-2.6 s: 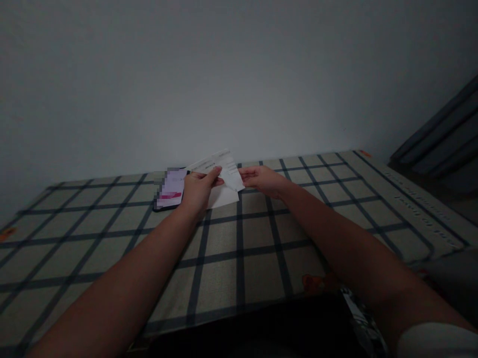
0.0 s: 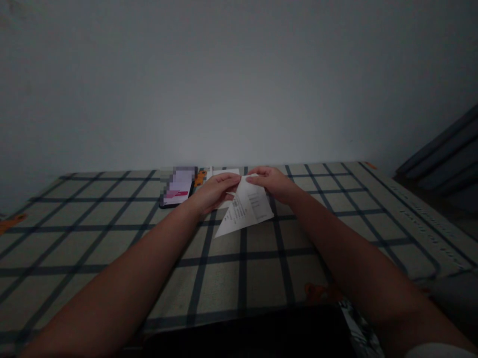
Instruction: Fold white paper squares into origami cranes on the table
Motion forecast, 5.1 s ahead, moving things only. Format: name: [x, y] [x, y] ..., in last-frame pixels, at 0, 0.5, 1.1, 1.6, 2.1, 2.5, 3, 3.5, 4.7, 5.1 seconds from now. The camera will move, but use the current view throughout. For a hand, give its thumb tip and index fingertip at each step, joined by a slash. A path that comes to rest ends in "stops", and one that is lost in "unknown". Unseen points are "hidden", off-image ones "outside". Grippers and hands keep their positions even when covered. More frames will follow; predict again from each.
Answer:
white printed paper sheet: [243, 209] [241, 212] [240, 216] [240, 218] [239, 215] [240, 215] [240, 210] [239, 211] [239, 207] [238, 206]
left hand: [241, 181]/[243, 182] [241, 184]/[242, 187] [242, 187]/[242, 191] stops
right hand: [247, 180]/[246, 179] [246, 183]/[248, 184] [245, 188]/[245, 188] stops

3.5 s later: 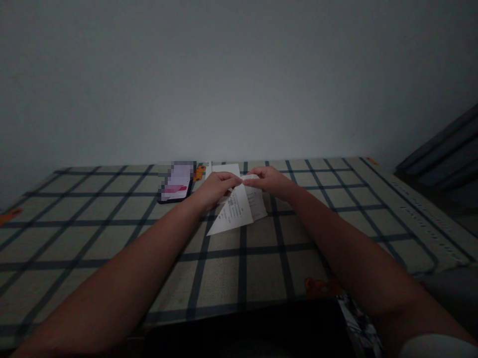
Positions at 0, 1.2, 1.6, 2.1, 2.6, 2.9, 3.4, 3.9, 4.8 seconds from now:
white printed paper sheet: [238, 207] [238, 202] [238, 201] [237, 199] [237, 199] [237, 197] [236, 197] [235, 196] [235, 191]

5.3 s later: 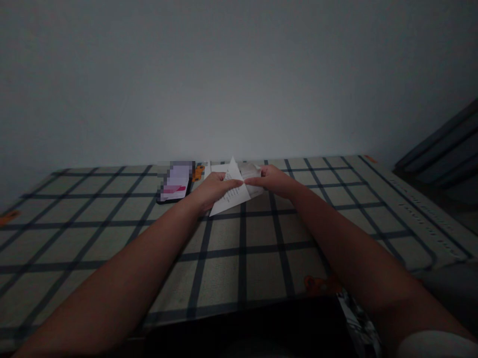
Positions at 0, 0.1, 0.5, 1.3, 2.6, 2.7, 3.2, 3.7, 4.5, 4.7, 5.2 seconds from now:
white printed paper sheet: [234, 191] [233, 191] [232, 189] [232, 188] [228, 182] [227, 181] [226, 180] [226, 177] [224, 174] [225, 175] [230, 174]
left hand: [242, 185]/[243, 184] [242, 185]/[243, 184] [241, 182]/[242, 181] [241, 183]/[241, 180] [243, 184]/[244, 175] [242, 182]/[243, 175] [242, 182]/[241, 173] [240, 180]/[239, 174] [236, 175]/[233, 169] stops
right hand: [245, 183]/[245, 182] [245, 184]/[245, 183] [245, 183]/[243, 181] [245, 185]/[245, 183] [244, 182]/[243, 180] [244, 181]/[242, 178] [245, 184]/[247, 183] [246, 183]/[248, 184] [268, 173]/[270, 180] [275, 166]/[272, 167] [262, 160]/[260, 165]

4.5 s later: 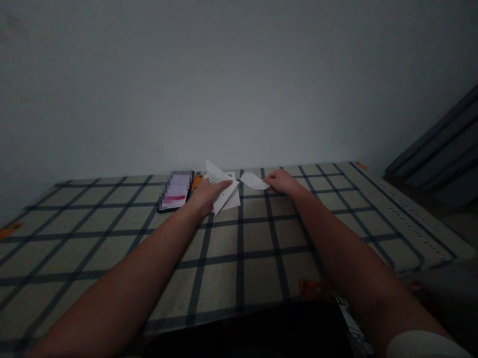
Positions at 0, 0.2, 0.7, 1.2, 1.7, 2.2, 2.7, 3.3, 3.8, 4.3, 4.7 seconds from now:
white printed paper sheet: [222, 183] [223, 183] [228, 183] [234, 179] [231, 180] [232, 178] [232, 176] [235, 180] stops
narrow white paper strip: [254, 181] [259, 177] [259, 175] [276, 178] [276, 178] [276, 178] [276, 178] [276, 178] [276, 178] [276, 178] hidden
left hand: [234, 183]/[231, 178] [234, 183]/[231, 177] [235, 186]/[231, 179] [232, 181]/[225, 168] [226, 176]/[227, 177] [226, 179]/[225, 171] [222, 173]/[229, 171] [236, 183]/[236, 176] [240, 187]/[240, 185] [238, 184]/[238, 183] [236, 184]/[235, 187]
right hand: [265, 181]/[267, 187] [271, 174]/[268, 175] [258, 169]/[257, 173] [243, 177]/[246, 182] [244, 177]/[248, 180] [250, 186]/[243, 168] [240, 188]/[242, 192] [245, 176]/[248, 170] [245, 174]/[248, 183] [246, 174]/[248, 185] [246, 173]/[245, 176]

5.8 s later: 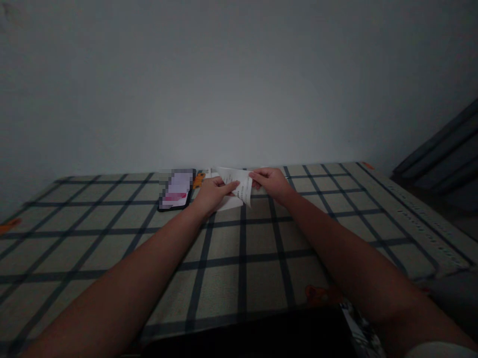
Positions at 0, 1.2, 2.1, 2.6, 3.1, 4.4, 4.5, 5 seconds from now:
white printed paper sheet: [237, 182] [239, 178] [237, 181] [239, 177] [241, 173] [245, 167] [246, 167] [248, 164]
left hand: [239, 183]/[236, 186] [229, 171]/[230, 177] [220, 167]/[218, 167] [227, 169]/[230, 174] [241, 179]/[239, 187] [251, 192]/[248, 195] [252, 193]/[249, 197] [253, 198]/[246, 196]
right hand: [249, 174]/[250, 183] [251, 171]/[250, 175] [250, 174]/[249, 177] [252, 171]/[251, 175] [253, 168]/[252, 171] [260, 162]/[256, 164] stops

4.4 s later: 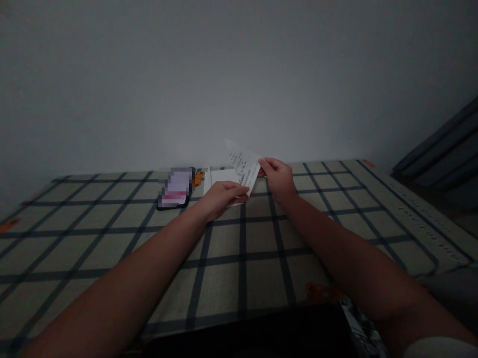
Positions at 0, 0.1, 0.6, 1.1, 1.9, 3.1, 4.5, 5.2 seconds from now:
white printed paper sheet: [245, 165] [246, 165] [248, 162] [242, 169] [241, 172] [238, 176] [233, 173] [242, 168]
left hand: [251, 190]/[248, 194] [252, 191]/[249, 195] [253, 196]/[246, 194] [245, 179]/[244, 186] [240, 176]/[237, 178] [227, 166]/[232, 169] [229, 176]/[230, 169] [228, 167]/[235, 168]
right hand: [260, 160]/[256, 162] [261, 159]/[257, 161] [262, 159]/[259, 161] [257, 162]/[255, 164] [254, 164]/[254, 167] [245, 179]/[250, 182] [251, 179]/[243, 169] [252, 171]/[252, 173]

